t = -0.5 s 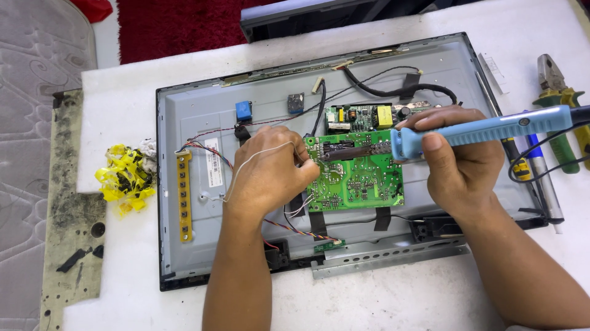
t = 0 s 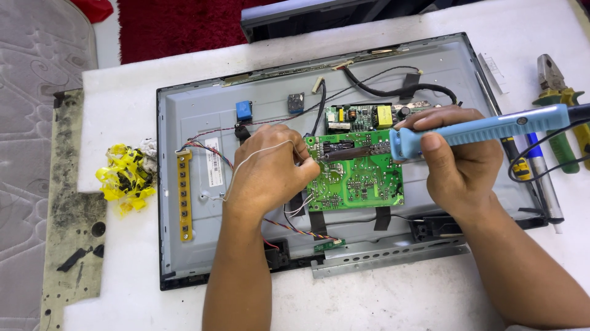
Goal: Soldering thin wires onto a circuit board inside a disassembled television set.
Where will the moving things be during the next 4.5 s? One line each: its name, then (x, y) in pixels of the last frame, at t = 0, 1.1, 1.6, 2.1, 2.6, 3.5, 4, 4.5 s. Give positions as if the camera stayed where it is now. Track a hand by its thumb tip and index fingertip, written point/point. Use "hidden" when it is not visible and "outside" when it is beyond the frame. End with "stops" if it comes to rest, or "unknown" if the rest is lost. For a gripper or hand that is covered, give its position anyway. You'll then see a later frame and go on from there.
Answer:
light blue soldering iron: (452, 135) (440, 138) (446, 134) (453, 132) (454, 136) (460, 138) (497, 121) (496, 130)
silver solder wire: (253, 154) (241, 153) (238, 154) (246, 154) (247, 153) (248, 168) (279, 191) (293, 204)
left hand: (303, 163)/(305, 172) (295, 163)/(295, 171) (290, 165)/(290, 171) (299, 167)/(299, 174) (301, 166)/(299, 173) (298, 152)/(298, 155) (328, 170)/(325, 174) (334, 170)/(332, 175)
right hand: (428, 134)/(420, 126) (416, 140)/(412, 128) (423, 135)/(414, 126) (431, 131)/(421, 124) (427, 137)/(421, 128) (428, 138)/(427, 128) (456, 124)/(459, 116) (468, 126)/(461, 122)

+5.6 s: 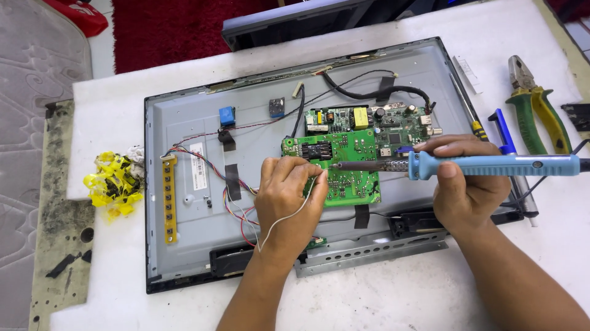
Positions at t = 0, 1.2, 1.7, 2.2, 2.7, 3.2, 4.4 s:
light blue soldering iron: (461, 165) (464, 172) (462, 175) (453, 176) (458, 174) (446, 178) (447, 180)
silver solder wire: (289, 216) (286, 219) (275, 216) (277, 216) (271, 214) stops
left hand: (322, 171)/(319, 173) (316, 171)/(314, 176) (308, 172)/(305, 177) (308, 175)/(305, 180) (305, 176)/(300, 180) (306, 176)/(302, 181) (308, 183)/(303, 187)
right hand: (445, 163)/(442, 152) (449, 171)/(446, 157) (448, 174)/(445, 160) (437, 175)/(434, 162) (442, 175)/(438, 158) (429, 179)/(427, 163) (430, 181)/(426, 166)

